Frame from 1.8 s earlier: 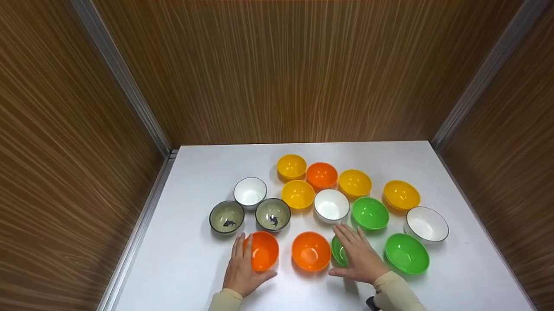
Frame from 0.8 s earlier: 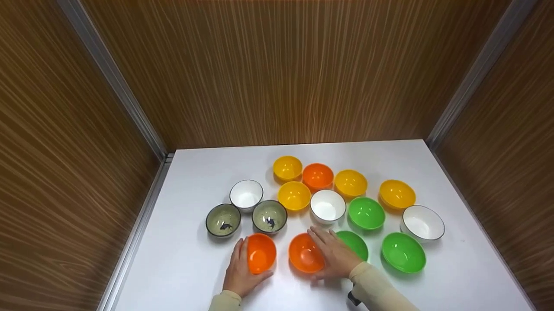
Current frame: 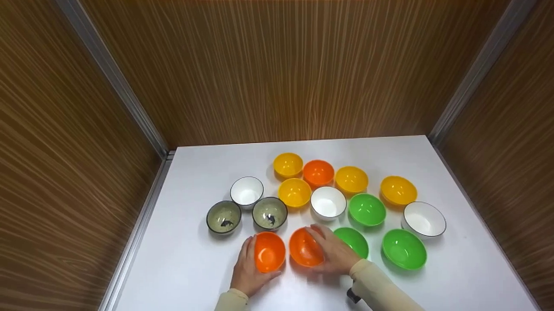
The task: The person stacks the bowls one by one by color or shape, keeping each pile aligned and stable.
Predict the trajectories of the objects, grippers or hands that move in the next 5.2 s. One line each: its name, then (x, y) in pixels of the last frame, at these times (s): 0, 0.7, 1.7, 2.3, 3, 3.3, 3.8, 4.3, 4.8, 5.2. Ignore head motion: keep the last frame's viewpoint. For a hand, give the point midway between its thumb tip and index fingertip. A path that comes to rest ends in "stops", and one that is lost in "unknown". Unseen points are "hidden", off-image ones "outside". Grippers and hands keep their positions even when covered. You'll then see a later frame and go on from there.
orange plastic bowl: (267, 252) (290, 253) (294, 258) (293, 253) (293, 254) hidden hidden hidden hidden hidden
orange plastic bowl: (307, 247) (315, 237) (301, 244) (296, 247) stops
left hand: (273, 250) (295, 250) (296, 248) (298, 247) (296, 248) stops
right hand: (312, 245) (319, 236) (305, 242) (299, 246) (298, 248) (303, 226) (330, 185) (334, 183) (337, 185) (333, 178)

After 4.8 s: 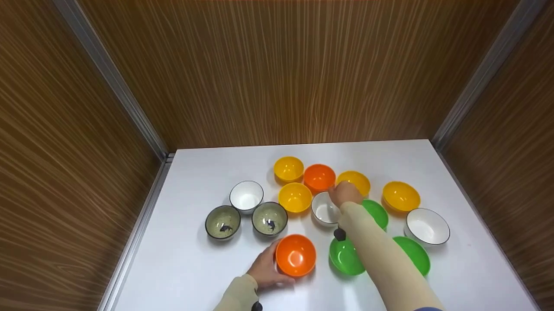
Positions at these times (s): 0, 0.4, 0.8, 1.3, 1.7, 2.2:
right hand: (338, 190) (335, 184) (330, 184) (331, 185) (332, 181) (339, 175)

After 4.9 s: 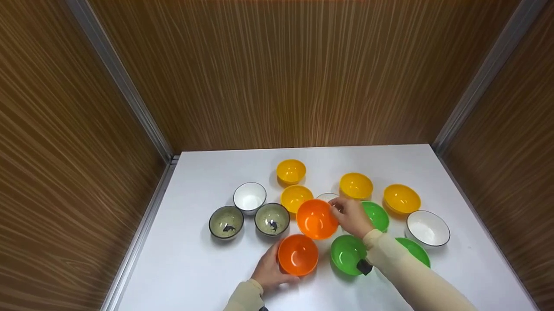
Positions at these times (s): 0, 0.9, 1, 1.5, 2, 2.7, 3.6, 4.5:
orange plastic bowl: (318, 219) (304, 243) (303, 246) (300, 251) (299, 253) (298, 253) (297, 246) (296, 245)
right hand: (333, 204) (318, 226) (317, 228) (315, 234) (313, 237) (312, 247) (311, 243) (310, 241)

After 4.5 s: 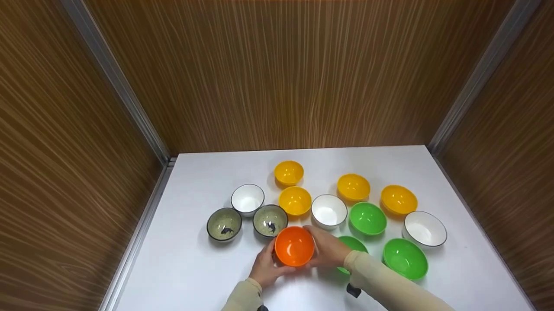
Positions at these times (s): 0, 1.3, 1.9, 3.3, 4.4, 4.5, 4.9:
green plastic bowl: (350, 254) (350, 254) (350, 254) (347, 254) (340, 245) stops
left hand: (293, 247) (286, 250) (319, 248) (341, 259) (337, 249) stops
right hand: (308, 243) (337, 232) (370, 234) (363, 243) (360, 241) stops

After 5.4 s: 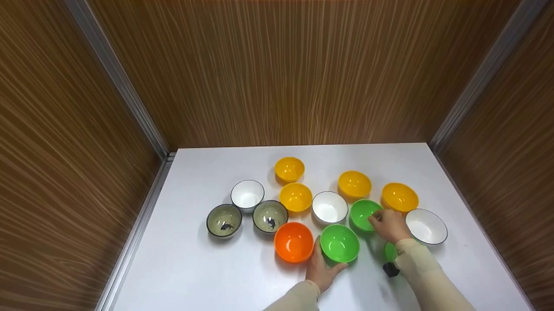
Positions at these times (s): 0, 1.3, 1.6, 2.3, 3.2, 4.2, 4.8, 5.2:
green plastic bowl: (368, 216) (367, 216) (367, 217) (366, 215) (345, 234) (341, 242) stops
right hand: (375, 217) (389, 219) (388, 219) (387, 215) (364, 223) (359, 229) stops

